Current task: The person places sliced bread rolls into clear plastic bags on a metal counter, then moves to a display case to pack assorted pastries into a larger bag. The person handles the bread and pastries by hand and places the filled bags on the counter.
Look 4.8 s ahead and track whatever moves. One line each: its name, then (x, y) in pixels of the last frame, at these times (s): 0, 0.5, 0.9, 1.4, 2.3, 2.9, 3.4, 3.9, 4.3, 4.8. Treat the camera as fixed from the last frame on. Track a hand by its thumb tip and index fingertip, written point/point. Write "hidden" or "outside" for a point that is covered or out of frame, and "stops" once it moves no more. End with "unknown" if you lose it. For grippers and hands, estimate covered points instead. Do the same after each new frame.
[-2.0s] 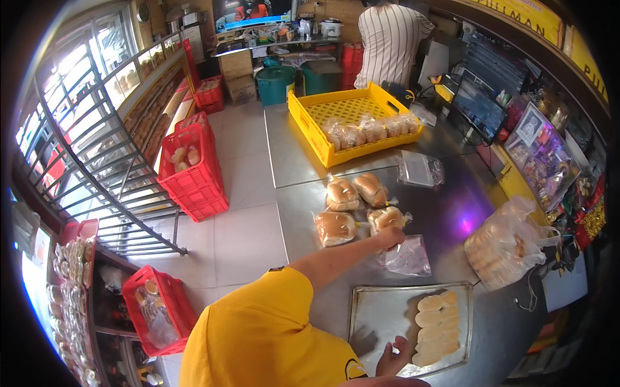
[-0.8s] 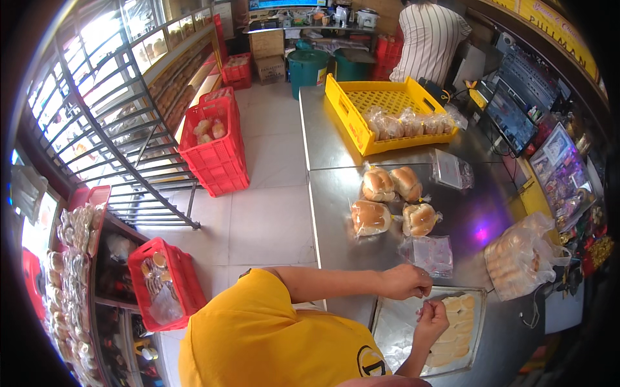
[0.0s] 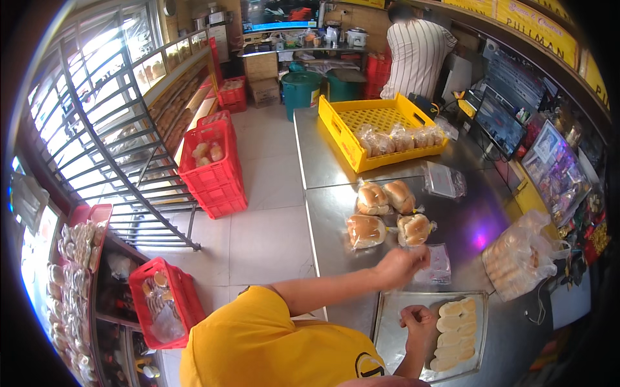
clear plastic bag: (407, 288) (393, 291) (372, 274) (403, 279) (432, 309) (421, 322) (434, 322) (442, 296) hidden hidden
block of four bread rolls: (455, 338) (455, 338) (455, 338) (455, 338) (455, 338) (455, 338) (455, 338) (455, 338) (441, 344) (438, 342)
pair of bread rolls: (467, 308) (467, 308) (467, 308) (467, 308) (467, 308) (467, 308) (467, 308) (467, 308) (457, 312) (446, 313)
pair of bread rolls: (449, 314) (449, 314) (449, 314) (449, 314) (449, 314) (449, 314) (449, 314) (449, 314) (430, 316) (417, 323)
single bread roll: (465, 355) (465, 355) (465, 355) (465, 355) (465, 355) (465, 355) (465, 355) (465, 355) (454, 360) (451, 360)
single bread roll: (444, 364) (444, 364) (444, 364) (444, 364) (444, 364) (444, 364) (444, 364) (444, 364) (420, 366) (413, 368)
left hand: (422, 264)/(422, 260) (419, 262)/(420, 260) (367, 214)/(365, 212) (390, 253)/(392, 240) (421, 320)/(420, 304) (424, 305)/(420, 303) (425, 350)/(431, 350) (462, 297)/(461, 288) (454, 319)/(457, 307) (434, 319)/(448, 303)
right hand: (403, 314)/(405, 312) (380, 312)/(388, 296) (405, 306)/(406, 304) (444, 305)/(438, 314) (435, 315)/(430, 326) (421, 341)/(420, 347) (432, 359)/(431, 357) (464, 374)/(461, 372) (456, 357)/(451, 352) (452, 355)/(452, 348)

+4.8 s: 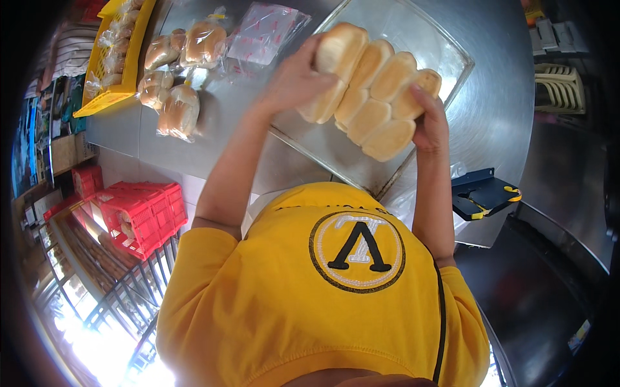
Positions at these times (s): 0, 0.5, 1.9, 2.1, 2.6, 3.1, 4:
clear plastic bag: hidden hidden hidden hidden (338, 42) (353, 50) (395, 70)
block of four bread rolls: (376, 87) (373, 90) (397, 75) (386, 78) (364, 113) (362, 130) (358, 138)
pair of bread rolls: (341, 50) (332, 36) (319, 50) stops
pair of bread rolls: (322, 99) (318, 91) (325, 86) stops
single bread roll: (419, 92) (395, 72) (450, 79) (441, 69) (405, 102) (396, 117) (416, 129)
single bread roll: (389, 139) (377, 146) (393, 128) (400, 126) (390, 148) (382, 164) (388, 164)
left hand: (330, 77)/(326, 40) (305, 60)/(327, 49) (410, 99)/(386, 31) (390, 88)/(376, 50) (380, 99)/(386, 77) (377, 112)/(379, 98) (371, 114)/(372, 97)
right hand: (413, 87)/(404, 74) (411, 86)/(387, 68) (410, 101)/(427, 76) (418, 81)/(419, 71) (389, 103)/(388, 96) (393, 110)/(381, 107) (421, 118)/(410, 117)

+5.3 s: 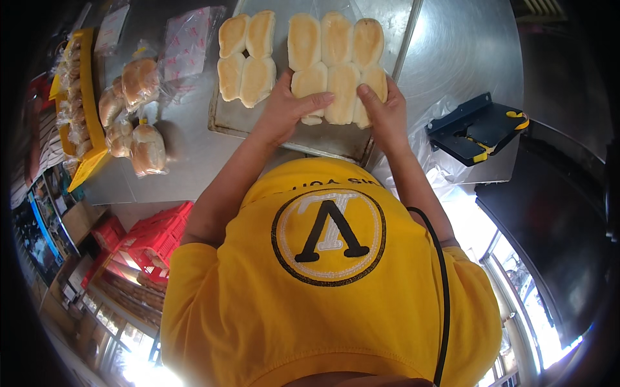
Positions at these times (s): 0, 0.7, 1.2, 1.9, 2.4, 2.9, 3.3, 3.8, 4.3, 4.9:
clear plastic bag: hidden hidden hidden (339, 27) (320, 24) (274, 43) (224, 59) (204, 57) (194, 53) (190, 54)
block of four bread rolls: (322, 66) (318, 62) (316, 60) (318, 71) (316, 49) stops
single bread roll: (367, 43) (362, 40) (354, 35) (389, 17) (337, 61) (313, 98) (284, 107) (265, 96) stops
single bread roll: (371, 95) (367, 86) (370, 77) (403, 73) (350, 121) (327, 159) (312, 163) (299, 149) (295, 154) (297, 146)
left hand: (331, 96)/(315, 69) (335, 89)/(315, 60) (328, 78)/(325, 58) (317, 102)/(290, 59) (332, 63)/(321, 30) (292, 89)/(282, 73) (249, 109)/(246, 101) (233, 100)/(230, 95) (228, 100)/(225, 94) (231, 90)/(224, 86)
right hand: (360, 85)/(364, 73) (345, 93)/(372, 72) (364, 71)/(357, 62) (391, 72)/(405, 54) (341, 108)/(352, 64) (305, 110)/(303, 67) (279, 118)/(274, 77) (265, 109)/(262, 68) (255, 108)/(254, 75) (260, 107)/(260, 68)

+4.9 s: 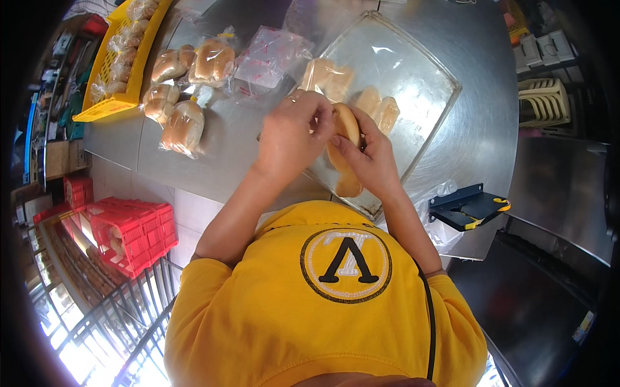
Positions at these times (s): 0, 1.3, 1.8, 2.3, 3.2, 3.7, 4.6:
clear plastic bag: (300, 68) (298, 65) (301, 91) (309, 73) (303, 84) (318, 100) hidden
single bread roll: (344, 131) (399, 99) (222, 177) (227, 126) (276, 118) (309, 101) (394, 60)
single bread roll: (349, 180) (348, 179) (313, 187) (329, 176) (334, 175) (341, 151) (422, 124)
left hand: (324, 114)/(324, 109) (234, 133)/(238, 131) (255, 164)/(256, 153) (318, 133)/(323, 115) (305, 126)/(305, 111) (305, 100)/(300, 81) (378, 54)/(365, 42)
right hand: (335, 138)/(344, 110) (343, 134)/(330, 117) (317, 137)/(315, 119) (320, 142)/(319, 121) (325, 139)/(321, 121) (332, 143)/(327, 126) (419, 107)/(427, 101)

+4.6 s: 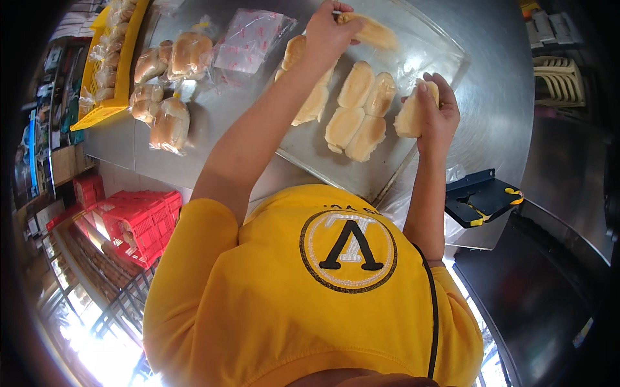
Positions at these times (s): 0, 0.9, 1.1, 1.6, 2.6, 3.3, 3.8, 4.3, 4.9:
clear plastic bag: hidden hidden hidden (258, 53) (267, 40) hidden hidden (268, 61) (273, 63)
pair of bread rolls: (300, 53) (287, 41) (356, 58) (285, 91) (296, 96) (306, 90) (306, 91) (296, 96) (289, 97)
pair of bread rolls: (310, 104) (280, 83) (364, 110) (323, 148) (337, 151) (348, 139) (346, 135) (340, 134) (347, 138)
single bread roll: (369, 32) (380, 8) stops
single bread roll: (415, 111) (422, 82) (418, 98) stops
left hand: (367, 25)/(352, 13) (311, 101)/(298, 65) (367, 132)/(356, 74) (288, 104)/(297, 61) (274, 73)/(294, 54) (276, 57)/(305, 52) (287, 55)/(308, 58) (276, 62)/(304, 67) (273, 62)/(300, 68)
right hand: (419, 85)/(429, 76) (382, 50)/(394, 40) (401, 73)/(375, 65) (347, 77)/(327, 80) (355, 85)/(337, 79) (342, 105)/(326, 102) (349, 102)/(336, 94) (341, 101)/(327, 97) (342, 108)/(331, 103)

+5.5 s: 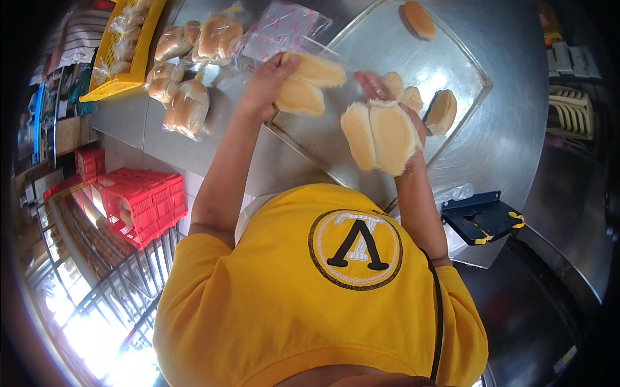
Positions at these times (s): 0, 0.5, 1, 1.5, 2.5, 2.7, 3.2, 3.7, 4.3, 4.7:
clear plastic bag: (325, 63) (336, 86) (345, 105) (355, 131) (386, 169) (402, 156) (394, 128) (348, 134) (347, 140) (348, 150)
pair of bread rolls: (379, 136) (339, 71) (234, 95) (280, 170) (388, 193) (379, 182) (371, 172) (347, 147) (349, 143) (348, 150)
left hand: (301, 61)/(305, 58) (346, 101)/(325, 55) (220, 100)/(224, 82) (251, 189)/(255, 127) (370, 211)/(382, 185) (364, 201)/(374, 177) (382, 209)/(362, 150) (352, 168)/(341, 130) (348, 163)/(341, 130) (365, 161)/(370, 134)
right hand: (399, 104)/(369, 77) (398, 75)/(389, 53) (348, 130)/(343, 117) (362, 138)/(360, 121) (409, 149)/(392, 137) (435, 121)/(427, 105) (400, 127)/(394, 109) (368, 143)/(359, 105) (358, 172)/(334, 135) (353, 186)/(334, 157)

